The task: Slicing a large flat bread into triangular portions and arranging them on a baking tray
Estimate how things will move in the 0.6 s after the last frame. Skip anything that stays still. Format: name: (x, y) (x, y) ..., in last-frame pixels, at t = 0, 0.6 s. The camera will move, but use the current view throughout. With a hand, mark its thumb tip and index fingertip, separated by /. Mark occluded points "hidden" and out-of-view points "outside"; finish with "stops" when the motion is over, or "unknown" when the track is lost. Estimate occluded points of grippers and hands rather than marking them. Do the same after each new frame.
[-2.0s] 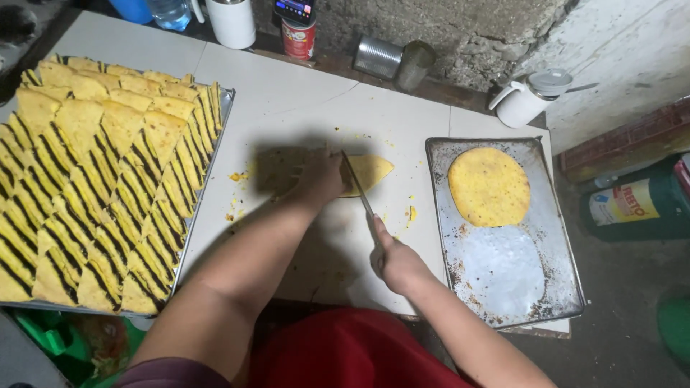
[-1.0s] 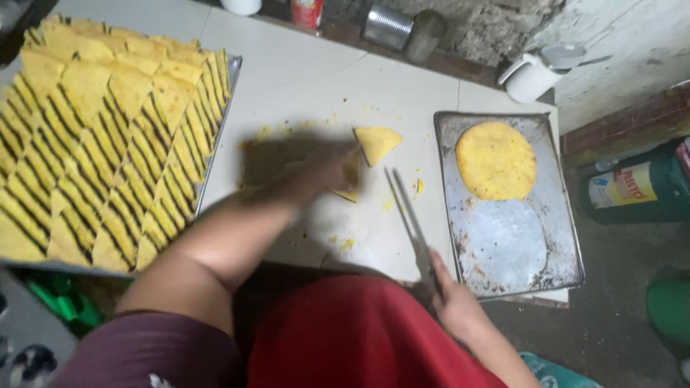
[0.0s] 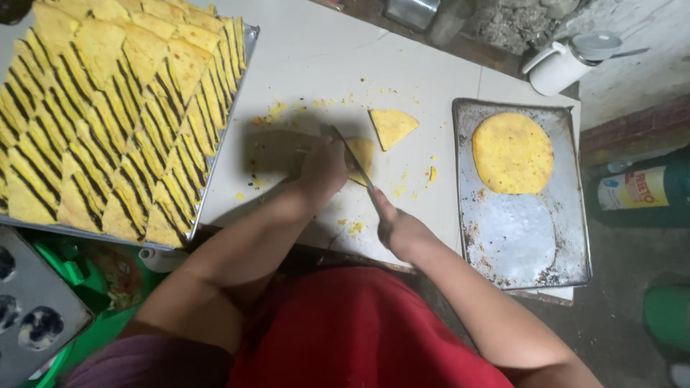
long bread knife: (364, 178) (407, 248)
left hand: (350, 164)/(339, 154) (350, 178)/(345, 163)
right hand: (390, 237)/(374, 192) (430, 302)/(426, 257)

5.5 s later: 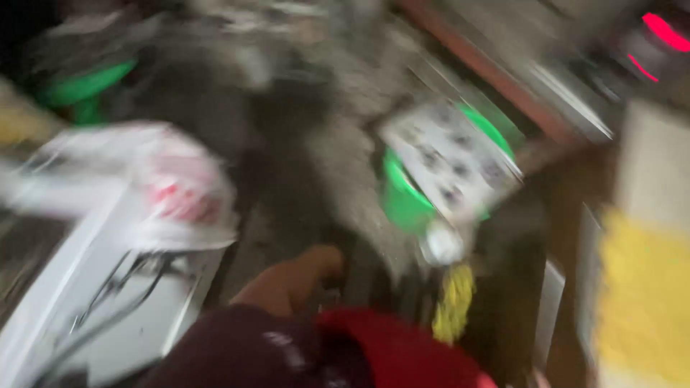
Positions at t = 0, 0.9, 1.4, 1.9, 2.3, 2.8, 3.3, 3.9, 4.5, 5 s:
left hand: (329, 280)/(323, 275) outside outside outside outside outside outside outside outside outside
right hand: (502, 371)/(521, 349) outside outside outside outside outside outside outside outside outside

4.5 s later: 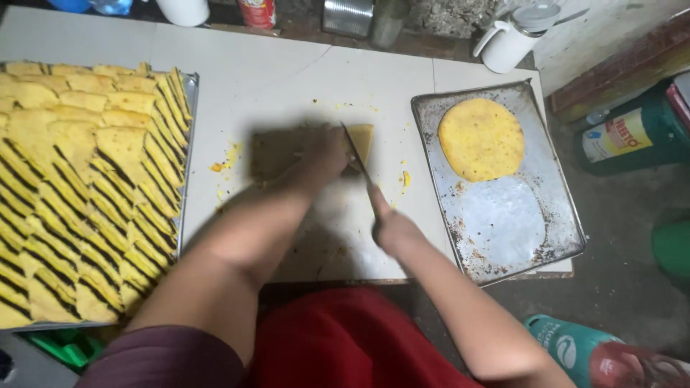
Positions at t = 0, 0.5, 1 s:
long bread knife: (363, 172) (440, 230) (406, 217)
triangular flatbread slice: (349, 165) (340, 201) (202, 128)
left hand: (349, 152)/(342, 135) (346, 185)/(343, 174) (198, 152)/(199, 120)
right hand: (381, 231)/(375, 193) (444, 286)/(449, 239) (404, 269)/(412, 231)

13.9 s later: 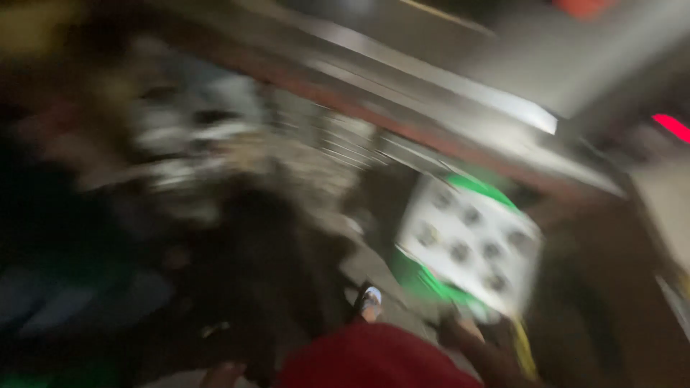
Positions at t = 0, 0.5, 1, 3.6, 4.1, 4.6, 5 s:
long bread knife: hidden (519, 383) outside hidden hidden outside outside
right hand: (445, 328)/(451, 329) outside outside unknown

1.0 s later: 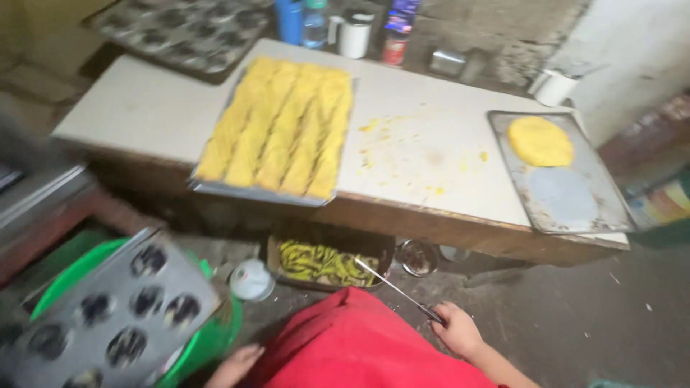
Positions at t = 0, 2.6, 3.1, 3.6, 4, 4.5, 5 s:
long bread knife: (401, 292) hidden hidden (516, 185) (468, 194) (540, 193) (448, 152)
round yellow flatbread: (540, 141) (553, 107) (559, 114) (497, 123) (437, 130) (442, 112) (448, 107)
left hand: (272, 332)/(272, 329) (531, 125)/(516, 138) (555, 132)/(545, 145) (477, 162)/(478, 171) (417, 173)/(418, 181) (419, 171)/(402, 130) (438, 171)/(420, 129)

